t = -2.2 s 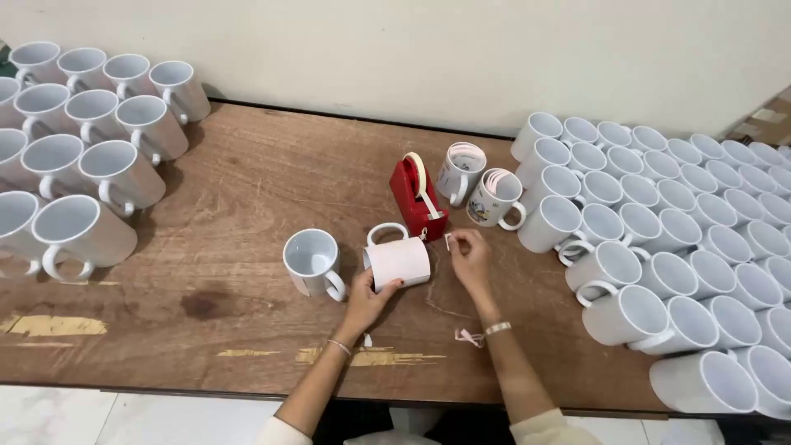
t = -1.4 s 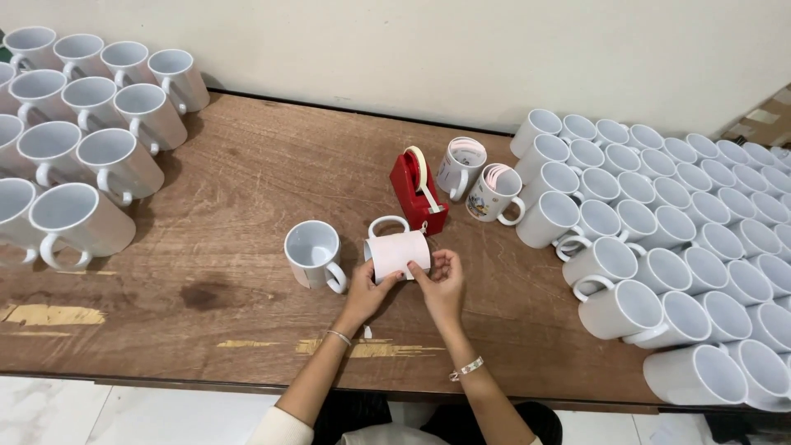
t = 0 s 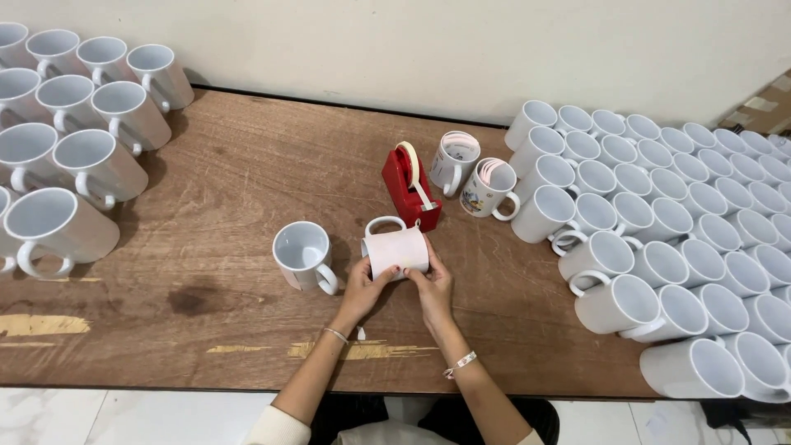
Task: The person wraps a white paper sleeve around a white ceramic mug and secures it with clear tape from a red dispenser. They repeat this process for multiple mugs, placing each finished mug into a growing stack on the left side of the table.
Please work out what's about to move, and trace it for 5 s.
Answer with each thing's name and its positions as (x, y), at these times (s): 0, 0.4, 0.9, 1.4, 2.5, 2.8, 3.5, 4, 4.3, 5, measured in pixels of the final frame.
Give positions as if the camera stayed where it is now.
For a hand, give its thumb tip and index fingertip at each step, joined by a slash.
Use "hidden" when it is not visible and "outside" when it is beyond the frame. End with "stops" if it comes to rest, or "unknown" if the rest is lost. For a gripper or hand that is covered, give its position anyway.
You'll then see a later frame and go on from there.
white ceramic mug: (395, 251) (399, 266) (413, 271) (428, 272) (425, 270) (421, 279) (430, 270) stops
pinkish-white paper sleeve: hidden hidden hidden hidden (457, 232) (420, 259) (432, 263) stops
left hand: (401, 266)/(394, 264) (398, 305)/(398, 285) (407, 245)/(408, 255) (418, 277)/(423, 268) (404, 272)/(414, 261) (402, 273)/(414, 275) (432, 266)/(426, 248) (439, 274)/(431, 249) stops
right hand: (404, 272)/(422, 237) (438, 262)/(427, 238) (435, 276)/(432, 264) (445, 255)/(444, 247) (456, 237)/(458, 225) (405, 293)/(406, 271) (439, 291)/(455, 244) (442, 289)/(452, 247) (458, 266)/(454, 247) (458, 269)/(456, 246)

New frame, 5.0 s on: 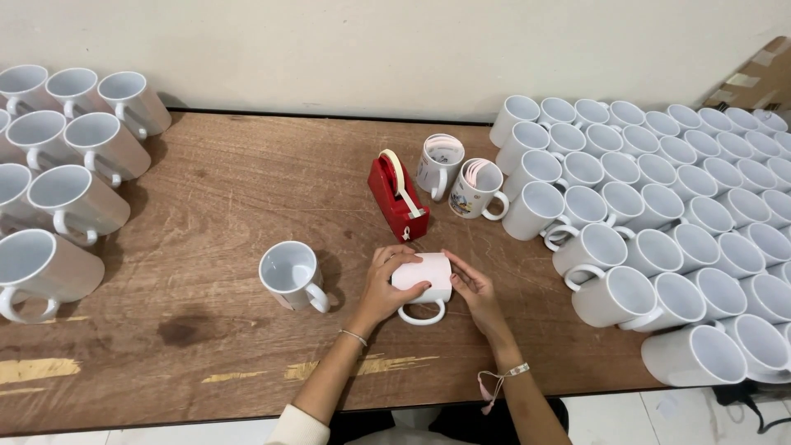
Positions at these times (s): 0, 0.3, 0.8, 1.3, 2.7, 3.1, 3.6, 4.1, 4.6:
pinkish-white paper sleeve: (421, 272) (422, 273) (422, 276) (422, 279) (415, 287) stops
left hand: (430, 284)/(420, 260) (430, 286)/(420, 261) (431, 288)/(420, 262) (429, 292)/(420, 267) (432, 304)/(425, 280) stops
right hand: (450, 275)/(447, 251) (449, 276)/(448, 253) (424, 205)/(422, 202) (422, 224)/(419, 222) (430, 261)/(426, 263) (438, 266)/(424, 271) (444, 249)/(427, 267) (437, 248)/(426, 267) (435, 247)/(428, 269)

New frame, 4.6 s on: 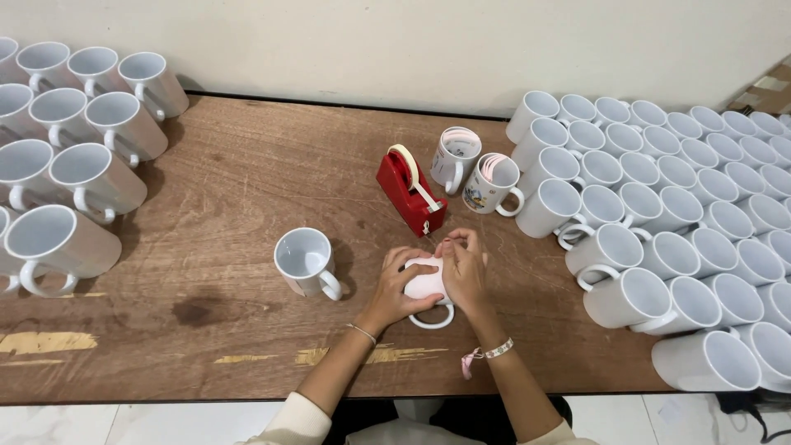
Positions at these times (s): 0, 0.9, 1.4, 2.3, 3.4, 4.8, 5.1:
pinkish-white paper sleeve: (426, 277) (432, 264) stops
left hand: (442, 294)/(436, 269) (431, 275)/(397, 238) (426, 267)/(427, 267) (427, 265)/(428, 266) (426, 266)/(427, 266) (425, 268)/(427, 270) (426, 270)/(427, 272)
right hand: (449, 239)/(440, 261) (438, 281)/(445, 245) (443, 226)/(454, 204) (437, 218)/(437, 212) (439, 267)/(442, 258) (430, 287)/(455, 246) (429, 281)/(455, 246)

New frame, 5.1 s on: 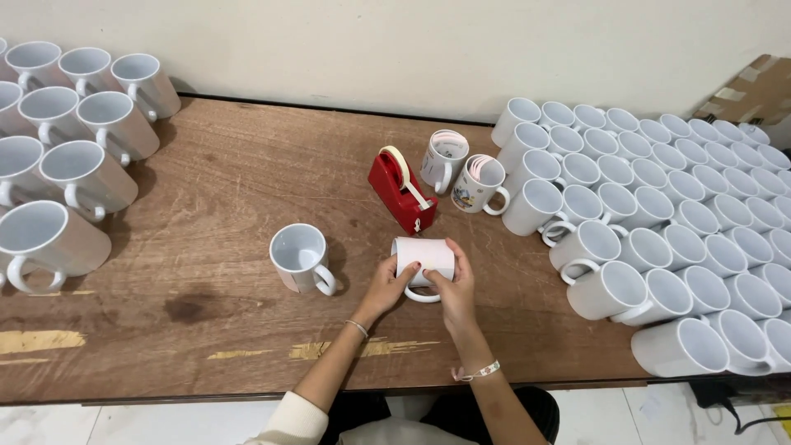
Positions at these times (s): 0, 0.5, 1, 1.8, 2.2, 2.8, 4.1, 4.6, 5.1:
white ceramic mug: (423, 262) (423, 261) (423, 262) (419, 273) (413, 272) (310, 228) (210, 66) (241, 90) (241, 90)
white ceramic mug: (300, 257) (300, 257) (300, 257) (300, 257) (301, 258) (231, 217) (174, 68) (201, 85) (201, 85)
left hand: (419, 263)/(420, 266) (420, 264)/(421, 267) (418, 263)/(420, 265) (384, 280)/(380, 278) (344, 293)/(329, 282) (244, 245)/(251, 243) (179, 90)/(189, 93) (193, 110)/(184, 102) (492, 234)/(505, 209)
right hand: (423, 273)/(447, 240) (428, 271)/(447, 242) (444, 273)/(457, 245) (418, 309)/(406, 313) (410, 304)/(401, 314) (311, 259)/(305, 269) (214, 92)/(208, 103) (232, 129)/(246, 109) (495, 249)/(499, 227)

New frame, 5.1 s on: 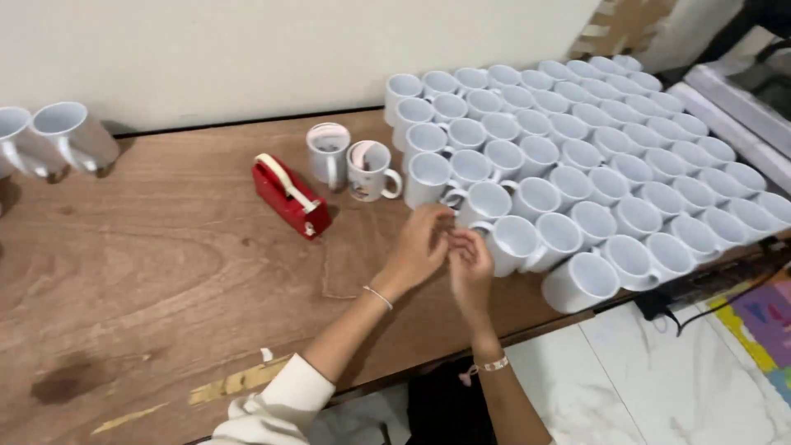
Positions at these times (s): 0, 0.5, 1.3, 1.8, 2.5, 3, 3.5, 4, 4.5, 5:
white ceramic mug: (507, 245) (502, 281) (389, 282) (388, 279) (391, 274) (399, 286) stops
pinkish-white paper sleeve: hidden hidden hidden (435, 168) (418, 270) (403, 286) stops
left hand: (444, 236)/(454, 212) (496, 298)/(496, 289) (404, 275)/(389, 270) (389, 277)/(384, 269) (378, 243)/(377, 253) (402, 283)/(394, 272) (404, 305)/(389, 263) (403, 311)/(392, 269) stops
right hand: (452, 251)/(455, 229) (489, 317)/(526, 289) (408, 269)/(408, 273) (434, 172)/(436, 176) (417, 257)/(415, 251) (406, 279)/(408, 270) (407, 301)/(411, 270) (408, 301)/(413, 268) (437, 303)/(449, 272) (436, 302)/(440, 280)

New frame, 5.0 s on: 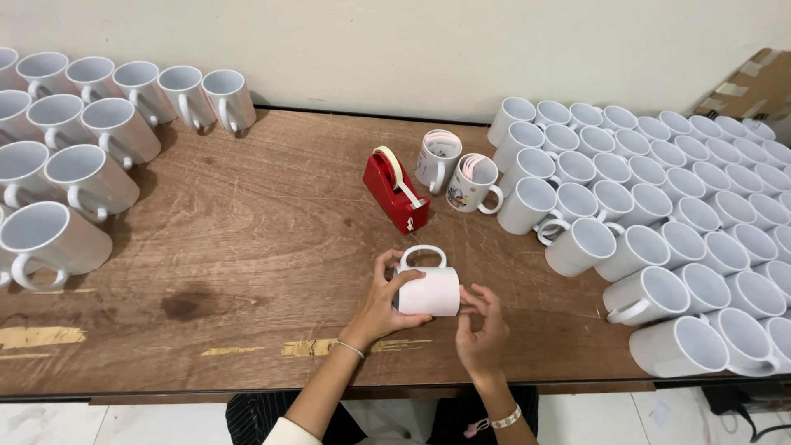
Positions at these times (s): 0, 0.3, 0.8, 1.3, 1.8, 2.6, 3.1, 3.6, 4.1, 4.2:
white ceramic mug: (428, 289) (425, 291) (427, 293) (428, 291) (426, 291) (424, 288) (422, 288) (424, 289) (424, 275) (422, 273)
pinkish-white paper sleeve: (429, 293) (428, 295) (429, 296) (431, 295) (427, 296) (418, 293) (424, 291) (425, 292) (426, 273) (425, 271)
left hand: (429, 320)/(423, 276) (432, 322)/(420, 278) (432, 322)/(421, 279) (435, 322)/(424, 278) (433, 321)/(423, 278) (431, 318)/(420, 274) (431, 318)/(419, 274) (431, 318)/(420, 274) (427, 297)/(403, 275) (431, 292)/(412, 297)
right hand: (468, 311)/(474, 289) (460, 237)/(460, 226) (414, 203)/(412, 201) (433, 223)/(431, 222) (434, 277)/(436, 268) (431, 286)/(424, 265) (421, 296)/(431, 275) (421, 295)/(441, 277) (432, 296)/(441, 251) (434, 295)/(441, 250)

